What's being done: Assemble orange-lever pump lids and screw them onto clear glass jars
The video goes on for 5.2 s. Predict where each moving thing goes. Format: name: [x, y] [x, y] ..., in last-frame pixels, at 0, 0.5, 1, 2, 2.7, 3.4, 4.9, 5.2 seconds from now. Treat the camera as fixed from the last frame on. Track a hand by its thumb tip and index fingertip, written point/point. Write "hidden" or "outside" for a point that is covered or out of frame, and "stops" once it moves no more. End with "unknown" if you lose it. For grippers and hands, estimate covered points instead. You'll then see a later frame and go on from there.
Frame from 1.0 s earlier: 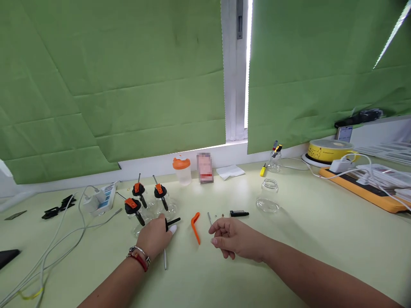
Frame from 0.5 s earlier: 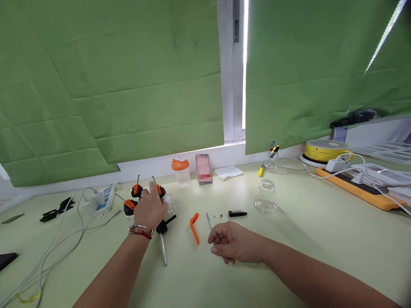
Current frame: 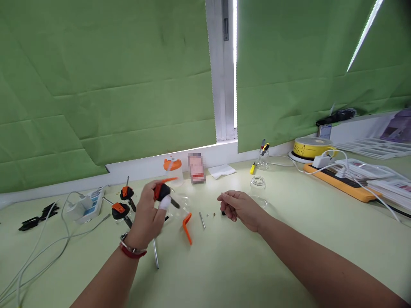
black pump head with metal spout: [163, 192] [190, 236] [186, 242] [184, 238] [182, 238] [170, 232] [174, 236] [174, 239]
clear glass jar: [179, 208] [201, 279] [185, 277] [183, 276] [182, 275] [191, 257] [197, 226] [197, 231]
orange lever: [164, 182] [203, 233] [199, 242] [195, 236] [195, 235] [177, 218] [169, 218] [173, 213]
black plastic pump tube: [175, 204] [198, 279] [185, 278] [184, 278] [183, 276] [189, 253] [196, 229] [197, 232]
left hand: [168, 198]/[164, 183] [186, 242]/[193, 225] [187, 232]/[190, 231] [183, 226]/[188, 227] [181, 225]/[185, 227] [167, 222]/[174, 218] [173, 219]/[174, 228] [174, 218]/[176, 229]
right hand: [221, 194]/[220, 202] [215, 206]/[224, 224] [213, 217]/[220, 228] [210, 218]/[216, 225] [220, 220]/[219, 228] [204, 238]/[196, 241] [209, 229]/[203, 203] [212, 244]/[198, 214]

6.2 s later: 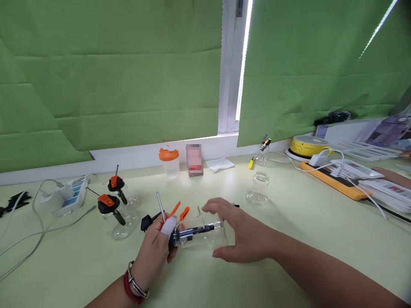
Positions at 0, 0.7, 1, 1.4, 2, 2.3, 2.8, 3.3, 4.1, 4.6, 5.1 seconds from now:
black pump head with metal spout: [173, 239] [175, 239] [177, 242] [187, 254] [194, 245] [196, 243] [199, 241] [198, 239] stops
clear glass jar: [205, 230] [289, 202] [281, 200] [280, 197] stops
orange lever: [174, 210] [177, 212] [179, 213] [190, 223] [203, 276] [205, 273] [210, 267] [209, 264] stops
black plastic pump tube: [200, 229] [202, 230] [204, 230] [218, 248] [216, 243] [215, 241] [212, 237] [212, 235] stops
thin metal piston rod: hidden [186, 241] [187, 241] [198, 260] [205, 239] [206, 237] [206, 235] [206, 234] stops
left hand: [178, 217]/[177, 231] [177, 219]/[180, 232] [179, 221]/[183, 233] [189, 231]/[192, 250] [201, 261]/[201, 237] [207, 251]/[207, 245] [209, 246]/[208, 252] stops
right hand: [215, 252]/[202, 215] [286, 214]/[298, 202] [274, 213]/[288, 196] [256, 241]/[252, 220] [222, 241]/[228, 257] [223, 246]/[218, 247] [219, 242]/[211, 234] [218, 241]/[215, 234] stops

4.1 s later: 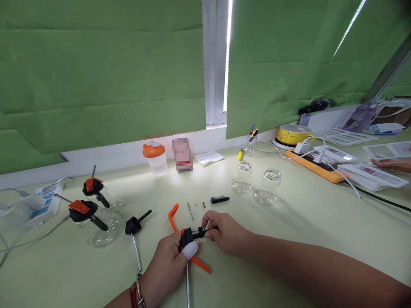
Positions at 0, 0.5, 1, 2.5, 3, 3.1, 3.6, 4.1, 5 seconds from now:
orange lever: [199, 263] [198, 262] [198, 262] [198, 261] [195, 263] [193, 264] [192, 277] stops
black plastic pump tube: [202, 232] [202, 231] [202, 231] [202, 230] [205, 231] [207, 230] [205, 221] [220, 205] [230, 201]
thin metal piston rod: [195, 232] [195, 231] [195, 230] [195, 230] [195, 231] [196, 231] [200, 239] stops
left hand: [198, 240]/[196, 250] [198, 240]/[197, 248] [198, 242]/[198, 248] [197, 242]/[196, 250] [196, 241]/[197, 243] [196, 241]/[196, 245] [197, 251]/[196, 252] stops
right hand: [208, 235]/[205, 230] [208, 233]/[205, 228] [208, 234]/[205, 228] [208, 234]/[205, 227] [211, 233]/[206, 227] [212, 232]/[205, 221] [205, 222]/[202, 217] [219, 203]/[222, 207] [229, 197]/[232, 201]

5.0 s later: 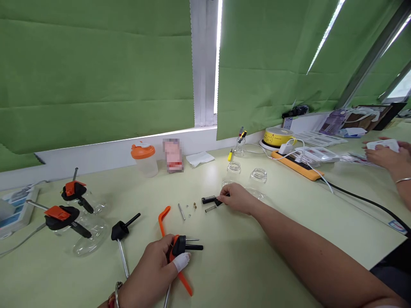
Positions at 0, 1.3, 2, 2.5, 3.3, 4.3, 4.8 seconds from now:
black pump head with metal spout: [180, 246] [179, 246] [181, 248] [180, 248] [180, 248] [180, 248] [184, 254]
orange lever: [184, 281] [185, 280] [187, 282] [186, 281] [186, 282] [189, 283] [200, 274]
black plastic pump tube: [220, 201] [222, 198] [229, 221] stops
left hand: [189, 254]/[185, 257] [188, 252]/[184, 257] [188, 257]/[181, 262] [188, 256]/[182, 262] [188, 256]/[183, 260] [185, 252]/[179, 252] [209, 213]/[209, 213]
right hand: [219, 197]/[222, 201] [219, 196]/[224, 200] [224, 213]/[226, 213] [221, 206]/[218, 209] [217, 205]/[217, 209] [222, 206]/[219, 210] [222, 205]/[220, 209]

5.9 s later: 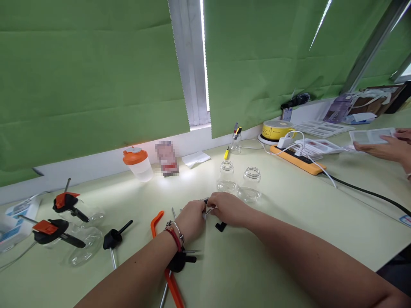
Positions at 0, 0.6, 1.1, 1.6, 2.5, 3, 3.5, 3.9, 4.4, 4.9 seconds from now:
black pump head with metal spout: [178, 262] hidden hidden hidden [170, 258] [174, 260] [179, 258] [189, 275] [192, 289] [179, 260]
orange lever: [174, 289] [174, 289] [174, 289] [174, 289] [173, 288] outside [153, 280] [178, 275] [164, 300] outside
black plastic pump tube: [221, 227] [221, 227] [221, 217] [211, 210] [201, 212] [204, 210] stops
thin metal piston rod: [192, 252] hidden hidden hidden hidden [178, 251] [182, 262] [182, 266] [170, 234] [143, 245]
left hand: [200, 214]/[206, 219] [206, 234]/[211, 234] [210, 247]/[215, 239] [210, 238]/[209, 222] [169, 267]/[163, 272] [173, 272]/[173, 266] [173, 271]/[178, 241] [178, 292]/[191, 264] outside/[192, 287] [172, 278]/[180, 257]
right hand: [214, 211]/[210, 211] [218, 204]/[213, 208] [215, 204]/[212, 208] [215, 201]/[213, 207] [206, 211]/[204, 212] [194, 230]/[196, 235] [186, 277]/[186, 254] [181, 257]/[189, 255] [180, 242]/[177, 239] [177, 282]/[171, 264]

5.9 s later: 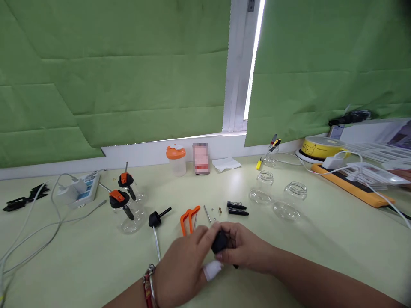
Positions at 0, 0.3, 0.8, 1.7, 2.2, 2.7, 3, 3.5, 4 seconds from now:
black pump head with metal spout: [220, 242] [209, 245] [145, 213] [148, 217] stops
glass jar with orange-lever pump lid: [126, 210] [126, 210] [126, 210] [108, 214] [190, 271] [197, 261] [190, 259] stops
left hand: [214, 261]/[220, 226] [198, 257]/[211, 238] [150, 212]/[144, 223] [117, 203]/[95, 193] [202, 247]/[199, 221] [202, 234]/[202, 225] [197, 233]/[199, 224] stops
right hand: [218, 258]/[215, 243] [215, 270]/[206, 250] [218, 291]/[206, 273] [218, 290]/[206, 272] [232, 208]/[234, 233] [227, 212]/[233, 230] [222, 222]/[222, 226] [221, 220]/[224, 225] [222, 221]/[227, 223]

